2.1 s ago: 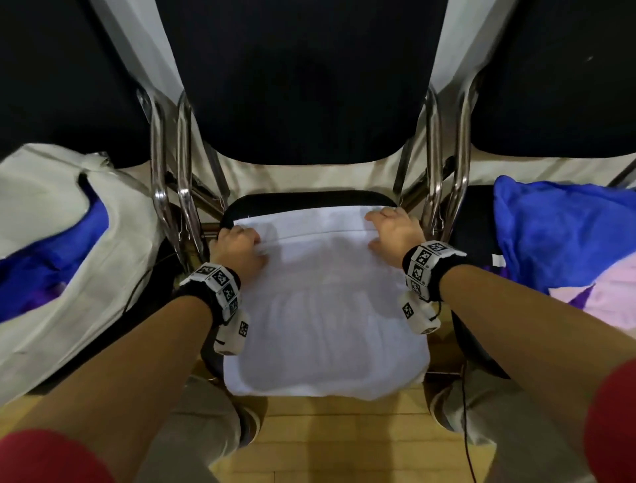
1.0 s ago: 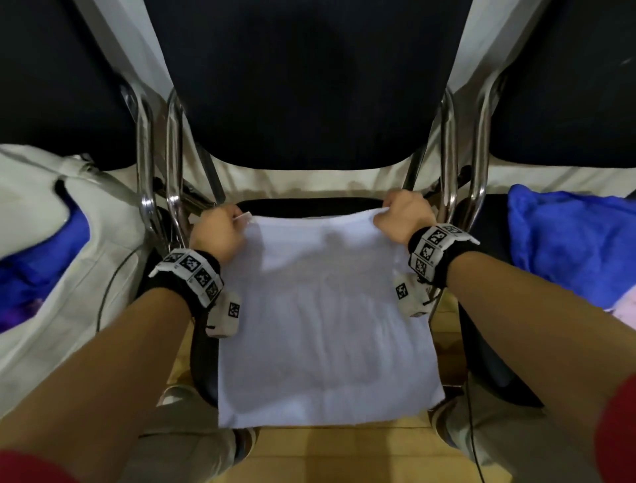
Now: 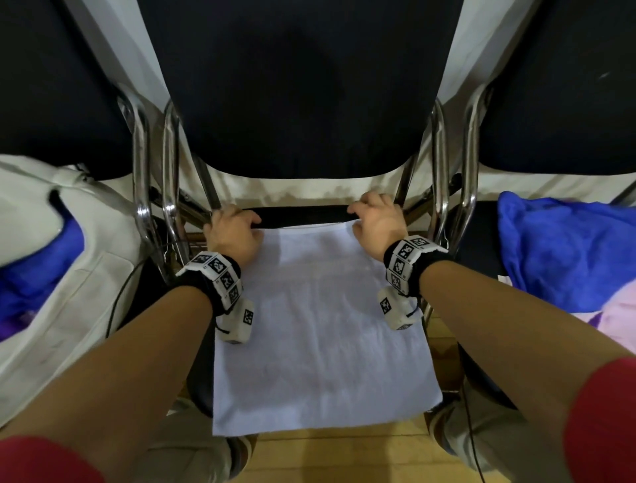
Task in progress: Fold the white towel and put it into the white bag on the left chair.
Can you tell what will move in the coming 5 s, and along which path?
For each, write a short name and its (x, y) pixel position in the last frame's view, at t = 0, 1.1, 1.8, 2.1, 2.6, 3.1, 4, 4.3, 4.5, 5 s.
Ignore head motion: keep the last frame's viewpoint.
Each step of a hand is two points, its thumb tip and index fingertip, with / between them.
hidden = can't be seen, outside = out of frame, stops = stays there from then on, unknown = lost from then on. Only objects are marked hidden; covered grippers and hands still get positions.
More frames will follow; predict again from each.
white towel: (322, 324) (321, 324) (321, 333) (319, 336) (324, 340) (327, 347) (331, 398) (333, 441) (332, 446) (327, 406)
left hand: (257, 228)/(256, 217) (274, 239)/(270, 231) (229, 390)/(224, 375) (230, 417)/(223, 415) (238, 423)/(231, 417) (228, 411)/(211, 397) (202, 428)/(195, 429) (191, 470)/outside outside (189, 398)/(190, 412)
right hand: (357, 221)/(350, 204) (350, 237)/(353, 220) (425, 361)/(428, 335) (425, 384)/(433, 360) (419, 405)/(424, 395) (431, 399)/(435, 408) (472, 434)/(479, 422) (486, 468)/(470, 454) (488, 461)/(472, 442) (454, 372)/(449, 367)

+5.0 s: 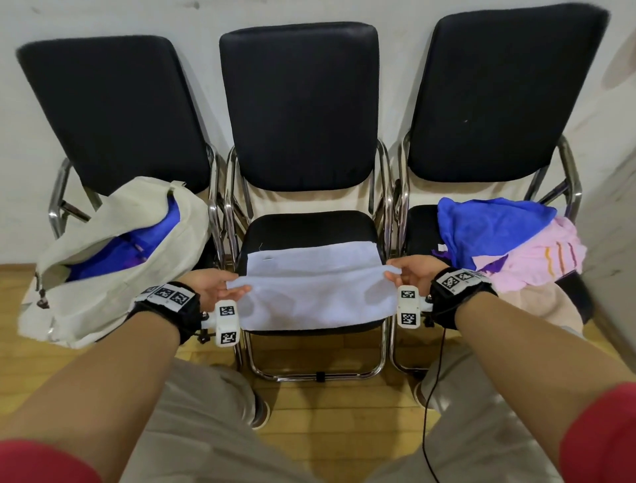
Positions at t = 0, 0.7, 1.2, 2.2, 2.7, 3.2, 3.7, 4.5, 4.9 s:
white towel: (316, 288) (313, 276) (312, 276) (312, 269) (312, 273) (313, 275) (320, 281) (284, 280) (290, 280)
left hand: (239, 279)/(239, 287) (244, 247)/(242, 242) (253, 245)/(253, 248) (289, 286)/(291, 281) (263, 282)/(265, 280) (254, 293)/(242, 290) (265, 300)/(250, 301) (271, 273)/(273, 271) (278, 279)/(278, 265)
right hand: (390, 269)/(388, 268) (375, 242)/(372, 238) (366, 241)/(366, 239) (329, 284)/(324, 282) (365, 280)/(363, 286) (368, 272)/(384, 274) (379, 274)/(390, 273) (284, 273)/(278, 260) (302, 275)/(302, 268)

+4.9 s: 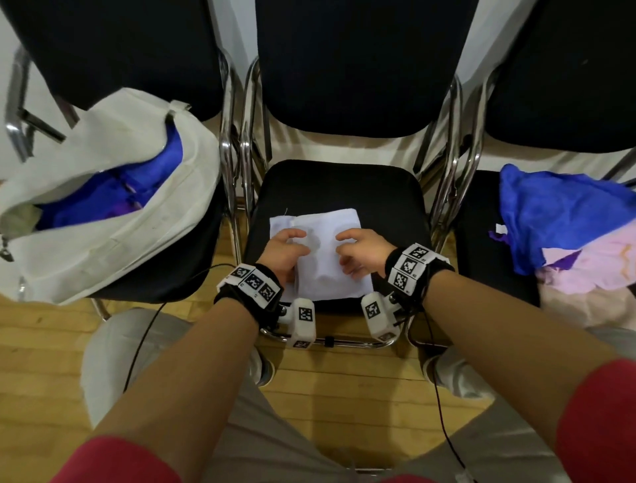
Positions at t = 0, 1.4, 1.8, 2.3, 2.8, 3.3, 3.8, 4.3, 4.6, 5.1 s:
white towel: (321, 253) (313, 248) (314, 245) (327, 254) (331, 266) (324, 260) (325, 261) (330, 271) (325, 255) (245, 211)
left hand: (308, 251)/(307, 233) (311, 291)/(316, 273) (318, 305)/(318, 271) (330, 279)/(327, 283) (318, 292)/(310, 282) (293, 251)/(290, 258) (296, 248)/(284, 249) (299, 268)/(291, 266) (294, 265)/(282, 252) (258, 208)/(253, 179)
right hand: (337, 250)/(336, 238) (340, 303)/(325, 287) (338, 287)/(328, 284) (358, 302)/(348, 278) (361, 262)/(360, 258) (354, 239)/(360, 242) (345, 250)/(361, 249) (346, 253)/(355, 249) (330, 242)/(340, 222) (235, 182)/(228, 141)

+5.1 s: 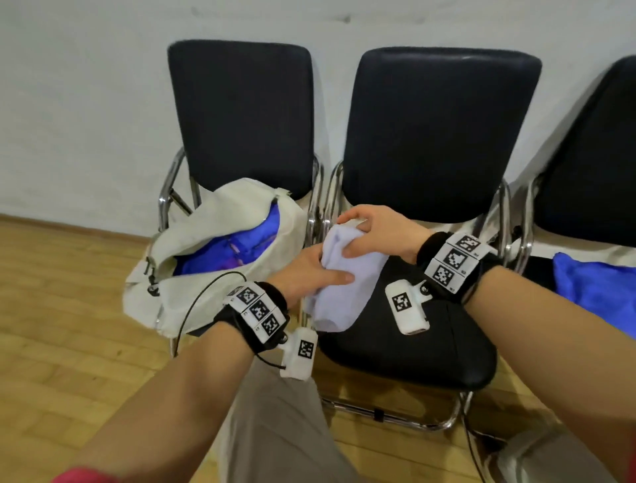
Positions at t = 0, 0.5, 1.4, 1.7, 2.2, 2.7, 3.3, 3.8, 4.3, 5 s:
white towel: (348, 274) (215, 236) (233, 196) (245, 202) (264, 213) (275, 214) (258, 218) (244, 211) stops
white bag: (219, 255) (219, 255) (233, 270) (232, 268) (235, 261) (235, 260) (233, 261) (236, 265) (229, 262) (229, 259)
left hand: (358, 272)/(352, 251) (235, 236)/(243, 236) (244, 205)/(236, 202) (260, 221)/(255, 216) (276, 239)/(275, 237) (280, 243)/(274, 240) (266, 255)/(272, 246) (255, 226)/(257, 226) (250, 249)/(264, 247) (259, 248)/(258, 247)
right hand: (343, 252)/(338, 224) (253, 241)/(253, 201) (292, 248)/(282, 251) (298, 244)/(300, 248) (295, 226)/(298, 230) (299, 225)/(297, 227) (290, 222)/(284, 224) (278, 242)/(281, 244) (282, 247)/(279, 246) (285, 244)/(276, 233)

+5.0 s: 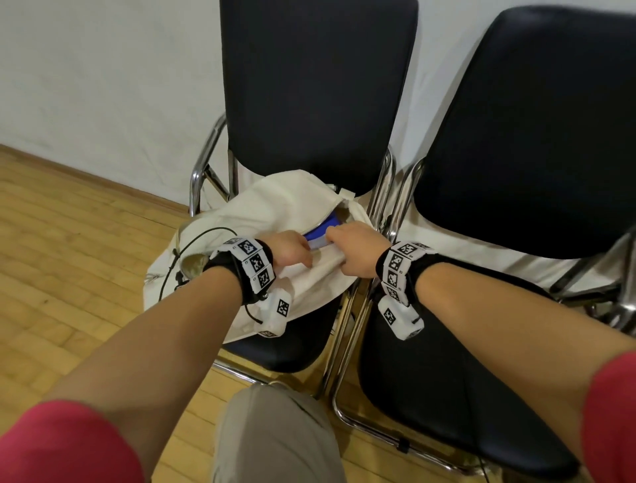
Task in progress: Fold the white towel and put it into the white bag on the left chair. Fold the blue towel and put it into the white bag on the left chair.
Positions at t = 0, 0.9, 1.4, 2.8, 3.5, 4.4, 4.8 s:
blue towel: hidden outside outside outside outside outside (546, 320)
white bag: (266, 257) (243, 223) stops
left hand: (311, 265)/(308, 262) (507, 309)/(505, 276) outside outside outside outside (532, 222)/(549, 235)
right hand: (343, 264)/(334, 248) (592, 352)/(571, 300) outside outside outside outside outside

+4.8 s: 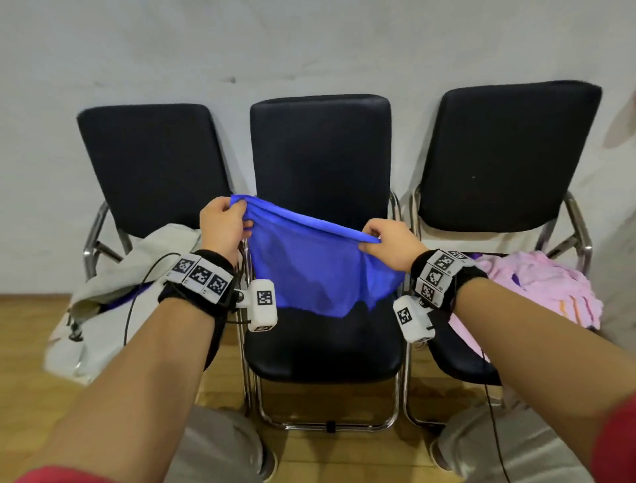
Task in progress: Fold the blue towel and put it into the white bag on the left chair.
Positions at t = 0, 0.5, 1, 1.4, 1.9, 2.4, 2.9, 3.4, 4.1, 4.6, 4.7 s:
blue towel: (313, 261) (313, 278) (248, 258) (304, 275) (305, 264) (306, 254) (312, 226) (316, 291) (323, 347) stops
left hand: (241, 203)/(246, 207) (227, 220)/(230, 225) (261, 207)/(263, 212) (292, 203)/(296, 207) (255, 181)/(260, 189) (234, 197)/(234, 204) (237, 190)/(241, 190) (253, 279)/(251, 278) (256, 341)/(255, 341) (258, 321)/(259, 322) (258, 319)/(258, 321)
right hand: (363, 246)/(367, 244) (370, 253)/(363, 246) (328, 254)/(324, 247) (299, 223)/(292, 217) (344, 257)/(354, 257) (365, 236)/(370, 227) (382, 193)/(389, 189) (387, 289)/(382, 283) (401, 342)/(393, 337) (380, 311)/(380, 309) (377, 305)/(377, 304)

